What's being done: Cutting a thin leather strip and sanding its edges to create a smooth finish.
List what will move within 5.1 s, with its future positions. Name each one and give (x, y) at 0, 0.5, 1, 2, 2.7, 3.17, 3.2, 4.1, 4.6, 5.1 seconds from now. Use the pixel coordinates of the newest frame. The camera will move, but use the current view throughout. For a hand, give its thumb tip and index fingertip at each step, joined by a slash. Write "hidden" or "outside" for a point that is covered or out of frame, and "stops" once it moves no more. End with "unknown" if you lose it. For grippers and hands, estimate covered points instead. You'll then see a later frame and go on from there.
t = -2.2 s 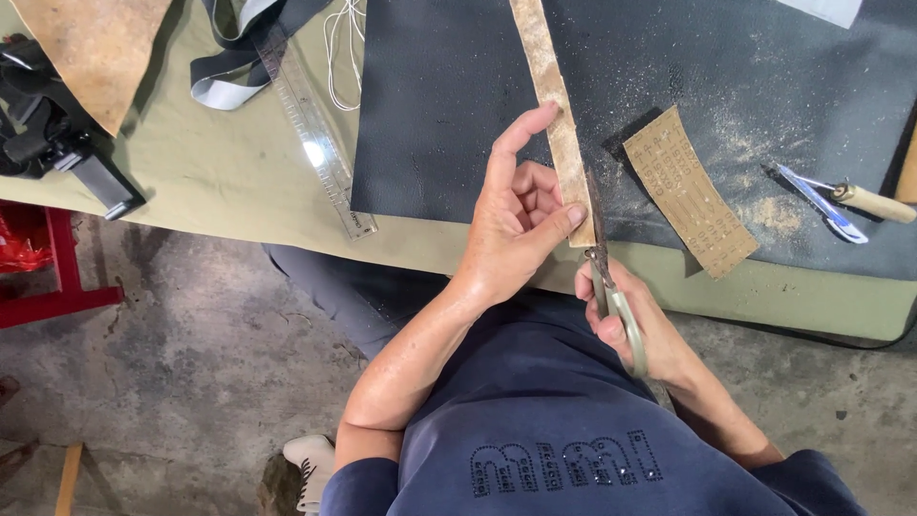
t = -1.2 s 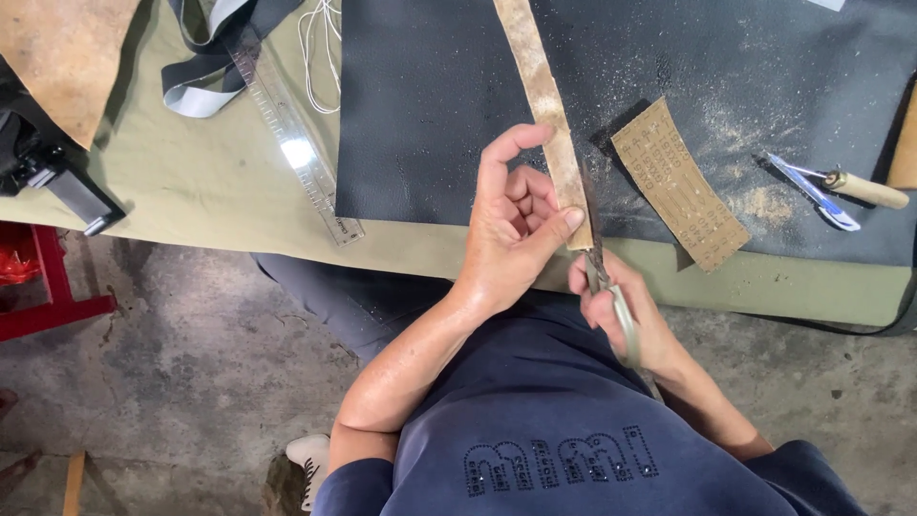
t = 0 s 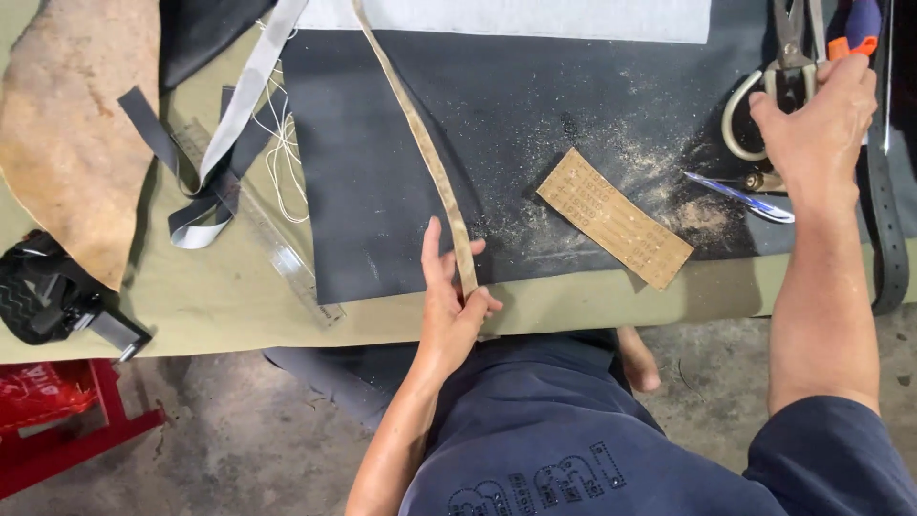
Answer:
thin tan leather strip: (424, 140) (451, 117) (538, 181) (555, 167) (532, 164) (542, 172) (544, 171) (591, 199) (596, 201) (586, 196)
large scissors with beige handles: (789, 69) (769, 95) stops
red sandpaper with tan backing: (613, 219) (613, 219) (589, 208) (500, 264) (509, 268) (530, 253) (519, 257) (515, 260) (594, 222) (613, 220)
left hand: (479, 293)/(432, 223) (455, 290)/(471, 304) (426, 311)/(409, 278) (462, 311)/(480, 320) (457, 304)/(474, 313) (461, 311)/(467, 313) (464, 311)/(465, 312) (459, 305)/(455, 320) (457, 308)/(456, 327) (458, 302)/(453, 300)
right hand: (759, 98)/(823, 85) (710, 189)/(732, 182) (590, 241)/(603, 194) (498, 277)/(485, 256) (495, 301)/(480, 259) (517, 283)/(500, 239) (511, 289)/(493, 242) (502, 294)/(499, 253) (568, 245)/(575, 199) (589, 246)/(604, 194)

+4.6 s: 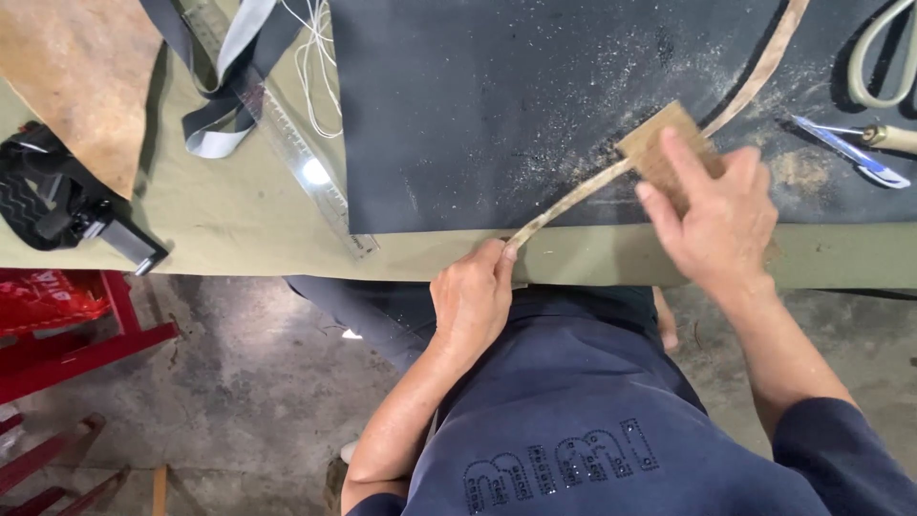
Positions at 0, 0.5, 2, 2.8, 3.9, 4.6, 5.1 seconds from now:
thin tan leather strip: (695, 138) (687, 130) (686, 120) (601, 103) (549, 52) (604, 128) (602, 81)
red sandpaper with tan backing: (679, 165) (704, 164) (675, 221) (636, 121) (579, 193) (628, 150) (625, 247)
left hand: (509, 250)/(503, 270) (514, 244)/(504, 241) (594, 270)/(598, 252) (610, 186)/(600, 200) (560, 138)/(554, 159) (612, 211)/(603, 225) (603, 164)/(595, 173)
right hand: (645, 189)/(665, 135) (672, 192)/(705, 131) (715, 199)/(667, 175) (659, 144)/(597, 138) (588, 187)/(552, 183) (640, 173)/(604, 138) (634, 222)/(602, 187)

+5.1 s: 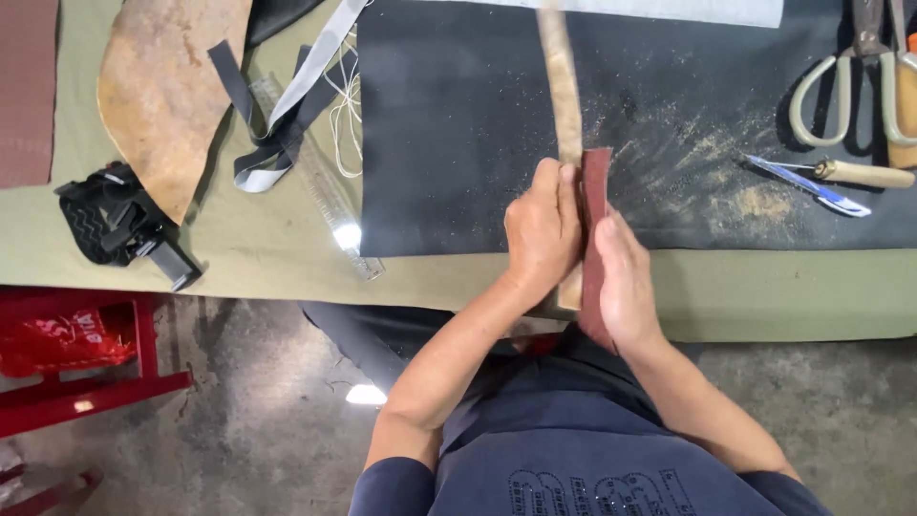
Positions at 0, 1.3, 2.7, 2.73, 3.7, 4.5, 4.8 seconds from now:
thin tan leather strip: (566, 107) (573, 42) (526, 64) (528, 63) (562, 27) outside (535, 23)
red sandpaper with tan backing: (595, 244) (593, 100) (621, 173) (612, 176) (584, 140) (558, 219) (628, 191)
left hand: (572, 174)/(569, 187) (576, 128)/(568, 149) (511, 99)/(533, 129) (511, 99)/(534, 128) (569, 86)/(562, 124) (535, 8)/(527, 50) (531, 52)/(532, 91)
right hand: (598, 217)/(572, 194) (602, 127)/(577, 125) (649, 155)/(612, 137) (642, 157)/(604, 138) (591, 137)/(553, 130) (571, 209)/(538, 207) (652, 169)/(622, 155)

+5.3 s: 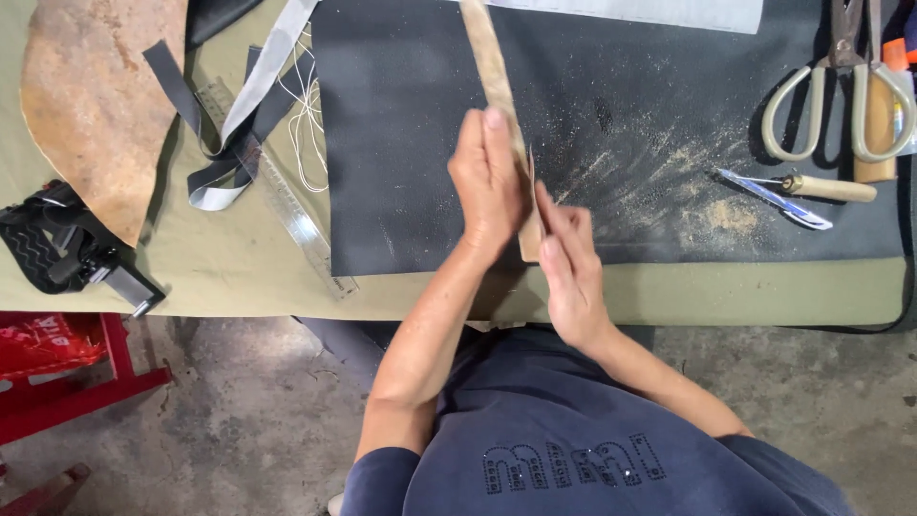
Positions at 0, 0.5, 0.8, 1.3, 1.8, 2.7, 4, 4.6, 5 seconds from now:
thin tan leather strip: (491, 72) (490, 71) (467, 80) (481, 115) (542, 118) (507, 90) (532, 112) (544, 132) (512, 129)
red sandpaper with tan backing: (539, 215) (541, 211) (583, 263) (579, 243) (560, 194) (591, 231) (562, 206) (565, 138) (537, 163)
left hand: (480, 119)/(506, 146) (489, 120)/(500, 141) (455, 117)/(478, 136) (478, 169)/(492, 164) (539, 182)/(530, 217) (506, 135)/(514, 148) (530, 123)/(526, 154) (551, 174)/(543, 201) (515, 152)/(516, 179)
right hand: (556, 243)/(543, 193) (552, 237)/(537, 178) (604, 259)/(575, 223) (603, 228)/(575, 199) (580, 181)/(549, 174) (625, 208)/(578, 198) (570, 200)/(530, 229) (577, 159)/(539, 164) (554, 187)/(533, 160)

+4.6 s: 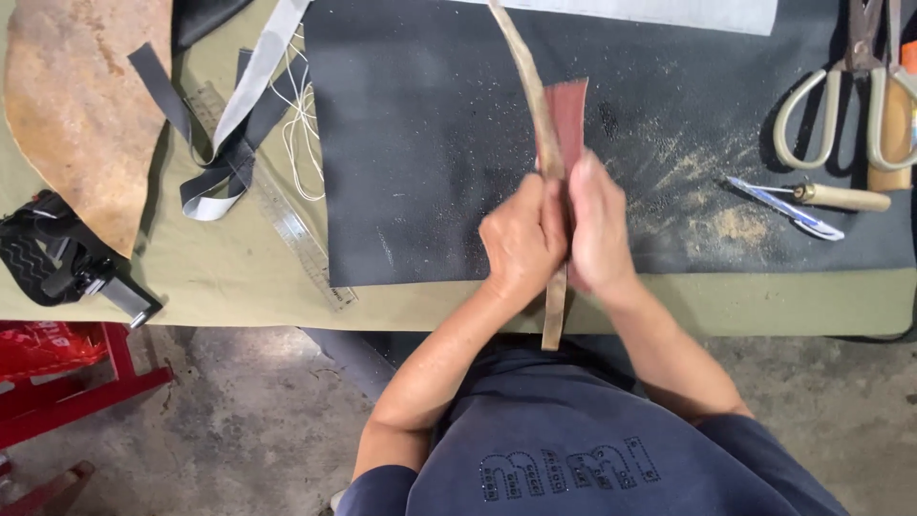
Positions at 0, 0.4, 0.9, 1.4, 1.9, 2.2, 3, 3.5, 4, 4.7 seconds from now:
thin tan leather strip: (547, 143) (514, 140) (498, 139) (467, 142) (471, 140) (509, 156) (484, 120) (453, 145) (492, 145) (557, 147)
red sandpaper with tan backing: (569, 151) (540, 176) (521, 194) (518, 261) (532, 259) (558, 208) (534, 224) (589, 249) (579, 242) (579, 177)
left hand: (555, 187)/(546, 214) (517, 165)/(518, 191) (495, 166)/(512, 193) (459, 166)/(474, 187) (468, 159)/(477, 184) (499, 169)/(507, 202) (469, 126)/(489, 140) (438, 117)/(471, 130) (515, 180)/(506, 153) (549, 151)/(559, 169)
right hand: (582, 173)/(542, 176) (558, 203)/(536, 172) (535, 224)/(524, 165) (528, 269)/(507, 225) (540, 259)/(516, 248) (583, 205)/(563, 186) (548, 255)/(526, 206) (612, 253)/(595, 210) (598, 232)/(577, 198) (587, 163)/(555, 139)

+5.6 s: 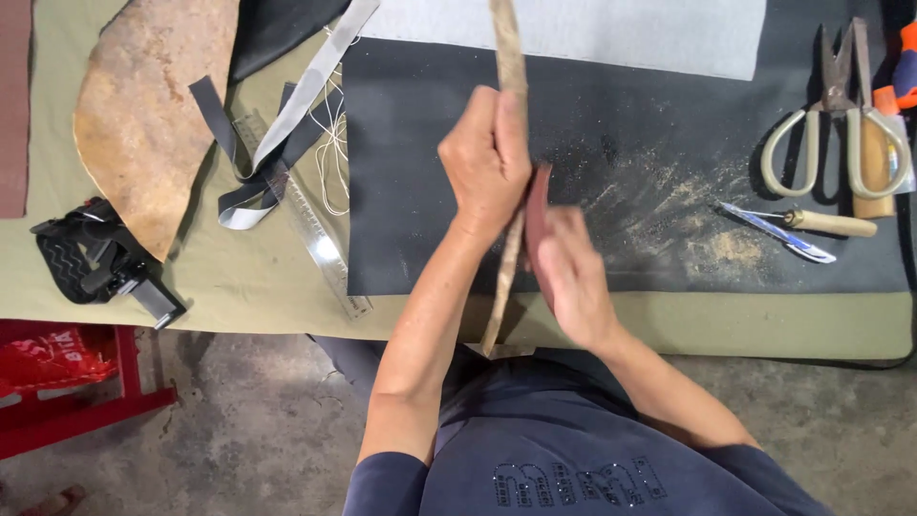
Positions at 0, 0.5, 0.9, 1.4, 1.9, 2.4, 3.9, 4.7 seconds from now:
thin tan leather strip: (519, 136) (506, 129) (522, 152) (524, 224) (522, 209) (522, 202) (549, 254) (567, 289)
red sandpaper with tan backing: (537, 234) (529, 246) (659, 215) (610, 307) (557, 269) (561, 280) (576, 247) (593, 273)
left hand: (503, 96)/(513, 132) (488, 113)/(500, 139) (535, 177)/(534, 184) (503, 204)/(522, 225) (502, 198)/(516, 222) (500, 194)/(514, 221) (538, 240)/(531, 237) (489, 210)/(512, 221)
right hand: (548, 241)/(520, 226) (536, 261)/(513, 238) (678, 196)/(622, 186) (622, 298)/(576, 289) (577, 289)/(552, 249) (574, 303)/(554, 259) (556, 288)/(569, 238) (575, 295)/(567, 293)

